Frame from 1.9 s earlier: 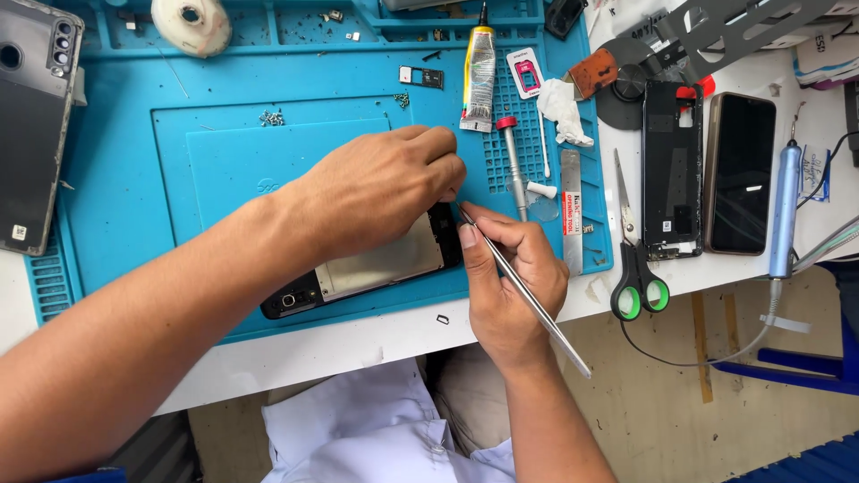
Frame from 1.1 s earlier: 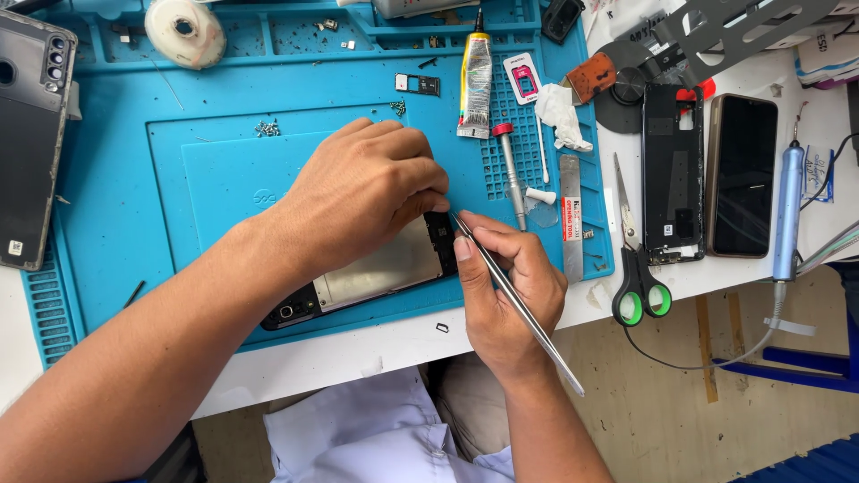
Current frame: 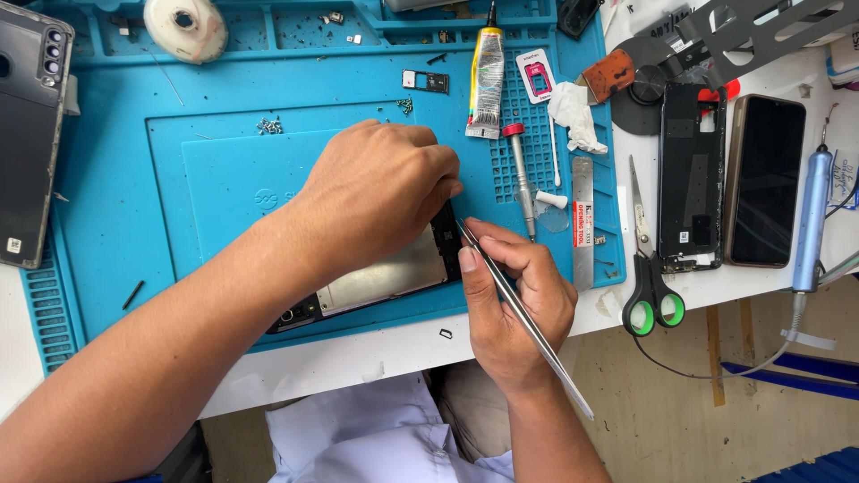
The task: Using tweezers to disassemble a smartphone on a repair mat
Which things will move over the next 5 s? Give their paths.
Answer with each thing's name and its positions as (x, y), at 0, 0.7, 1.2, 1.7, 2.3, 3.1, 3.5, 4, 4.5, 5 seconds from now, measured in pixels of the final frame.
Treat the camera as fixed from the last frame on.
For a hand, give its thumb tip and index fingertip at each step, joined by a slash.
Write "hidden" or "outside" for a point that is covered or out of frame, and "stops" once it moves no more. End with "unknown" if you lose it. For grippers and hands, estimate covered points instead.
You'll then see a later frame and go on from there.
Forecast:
metal tweezers: (525, 318) (525, 317) (534, 317) (519, 301) (511, 288) (509, 288) (519, 299) (556, 330) (591, 364) (580, 361)
opened black smartphone with silver plate: (362, 276) (362, 276) (362, 267) (352, 258) (354, 258) (356, 259) (354, 259) (358, 265) (358, 265) (360, 255)
left hand: (449, 182)/(431, 189) (439, 179)/(415, 204) (446, 233)/(404, 239) (438, 273)/(411, 197) (440, 266)/(393, 204) (440, 268)/(395, 203) (443, 238)/(432, 185) (415, 169)/(413, 171) (407, 309)/(442, 234) (292, 343)/(280, 225)
right hand: (467, 254)/(482, 247) (468, 252)/(483, 245) (477, 251)/(491, 243) (460, 241)/(471, 235) (452, 228)/(460, 224) (451, 226)/(460, 221) (461, 234)/(473, 228) (508, 262)/(517, 257) (560, 296)/(570, 288) (545, 294)/(575, 284)

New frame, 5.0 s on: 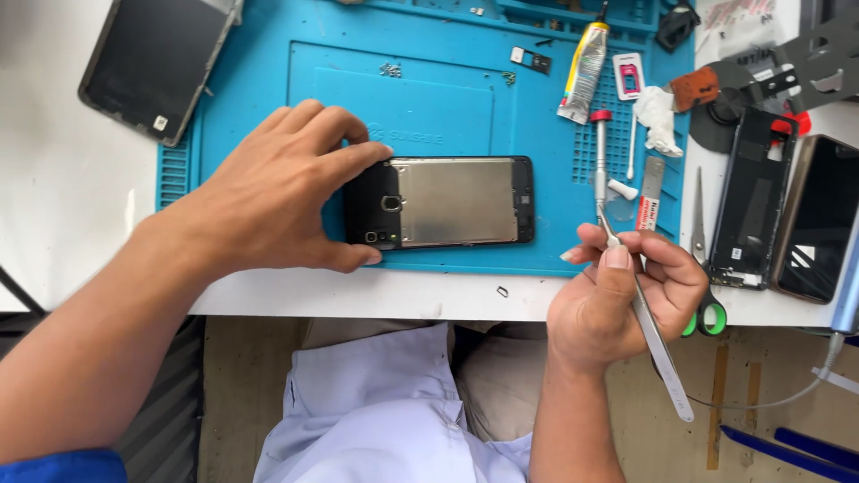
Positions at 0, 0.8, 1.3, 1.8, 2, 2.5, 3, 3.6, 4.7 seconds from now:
metal tweezers: (644, 317) (583, 288) (585, 281) (588, 284) (584, 286) stops
left hand: (371, 261)/(387, 152) (451, 248)/(456, 167) (468, 240)/(465, 152) (470, 238)/(471, 154) stops
right hand: (623, 250)/(650, 249) (513, 268)/(526, 265) (517, 270)/(526, 262) (519, 266)/(531, 263) (517, 269)/(529, 265) (513, 269)/(527, 266) (511, 268)/(523, 267) stops

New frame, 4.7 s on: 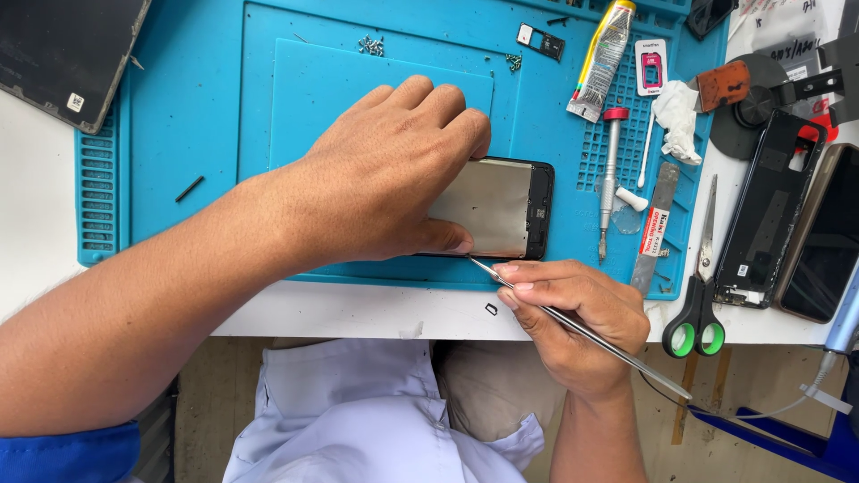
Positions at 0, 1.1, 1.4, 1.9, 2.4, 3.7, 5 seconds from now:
metal tweezers: (580, 327) (595, 341) (599, 338) (605, 337) (637, 343) (644, 337) (638, 335)
left hand: (463, 255)/(466, 158) (479, 231)/(445, 266) (477, 236)/(452, 253) (487, 245)/(452, 237) (465, 369)/(560, 302) (427, 266)/(452, 154) (429, 279)/(440, 171)
right hand: (502, 295)/(515, 295) (511, 301)/(527, 299) (521, 305)/(540, 300) (528, 301)/(550, 299) (568, 293)/(586, 291) (607, 290)/(614, 287) (603, 283)/(609, 283)

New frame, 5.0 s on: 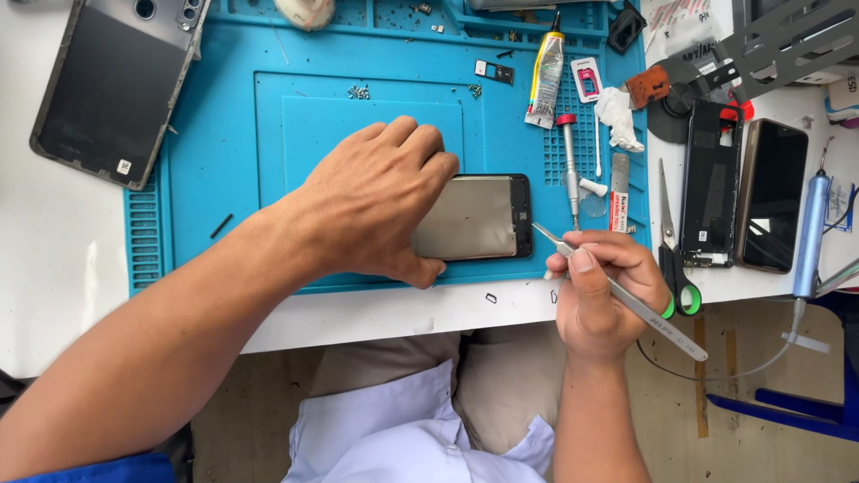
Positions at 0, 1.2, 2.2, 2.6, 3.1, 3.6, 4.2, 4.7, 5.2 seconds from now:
metal tweezers: (619, 291) (613, 282) (509, 290) (501, 288) (498, 291) (494, 295) (506, 291) (506, 291) (499, 297)
opened black smartphone with silver plate: (435, 217) (453, 213) (440, 214) stops
left hand: (435, 274)/(432, 182) (364, 269)/(392, 169) (353, 280)/(375, 179) stops
right hand: (581, 253)/(587, 253) (567, 251)/(590, 241) (449, 282)/(455, 280) (445, 281)/(450, 282) (443, 281)/(448, 281) (436, 281)/(443, 281) (443, 276)/(459, 281) (445, 277)/(460, 282) (438, 279)/(449, 282)

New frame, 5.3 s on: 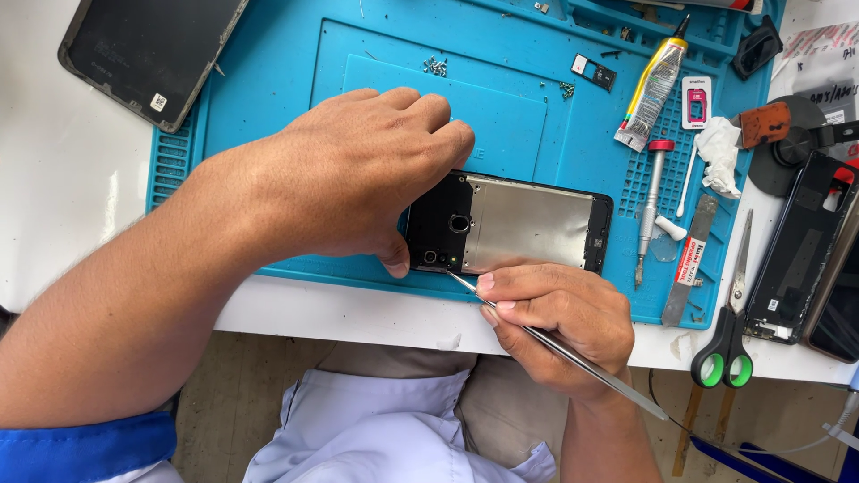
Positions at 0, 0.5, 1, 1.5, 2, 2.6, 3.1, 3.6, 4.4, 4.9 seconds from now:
metal tweezers: (557, 346) (551, 344) (544, 343) (559, 344) (574, 348) (585, 343) (583, 344) (586, 345) (587, 345) (618, 345)
left hand: (386, 278)/(439, 169) (386, 277)/(436, 170) (386, 279)/(432, 169) (427, 261)/(441, 272) (428, 243)/(407, 277) (390, 245)/(391, 271) (414, 263)/(380, 280) (447, 268)/(443, 271) (430, 240)/(403, 276) (490, 318)/(474, 311)
right hand: (486, 308)/(504, 318) (481, 305)/(495, 314) (474, 309)/(487, 313) (486, 308)/(505, 313) (492, 307)/(514, 314) (506, 305)/(525, 312) (503, 304)/(527, 312) (504, 305)/(526, 310) (505, 304)/(526, 311) (535, 297)/(557, 297)

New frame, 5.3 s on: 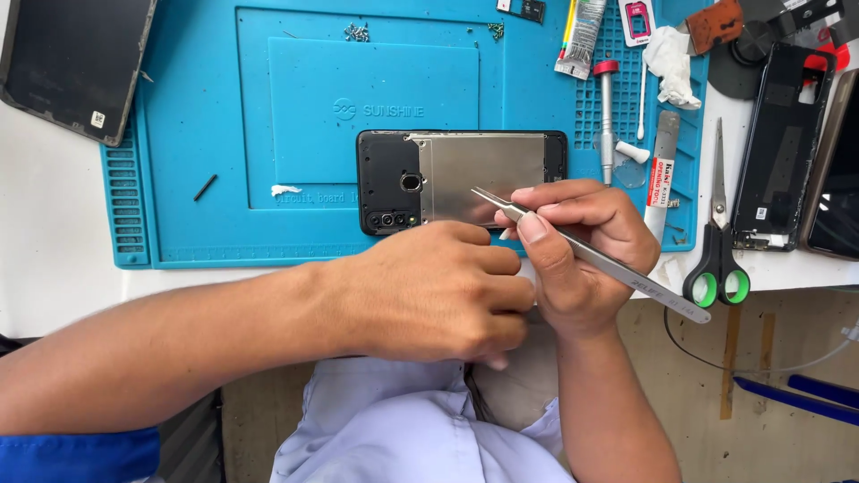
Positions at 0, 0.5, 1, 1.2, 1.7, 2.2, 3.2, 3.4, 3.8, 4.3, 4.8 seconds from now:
metal tweezers: (591, 255) (529, 275) (499, 275) (498, 274) (489, 281) (487, 277) (495, 275) (502, 273) (494, 276) (484, 278) (501, 272)
left hand: (516, 355)/(487, 324) (364, 239)/(395, 104) (352, 239)/(377, 138) (351, 237)/(380, 135) (353, 238)/(375, 134) (353, 236)/(378, 133) (354, 239)/(370, 136) (353, 239)/(368, 138) (353, 241)/(369, 136) (352, 241)/(370, 136) (352, 236)/(377, 135)
right hand: (528, 219)/(545, 220) (462, 256)/(483, 248) (435, 259)/(447, 258) (433, 259)/(444, 255) (423, 256)/(433, 260) (417, 256)/(430, 260) (426, 252)/(440, 259) (433, 253)/(447, 257) (426, 252)/(440, 259) (414, 254)/(427, 258) (433, 253)/(449, 258)

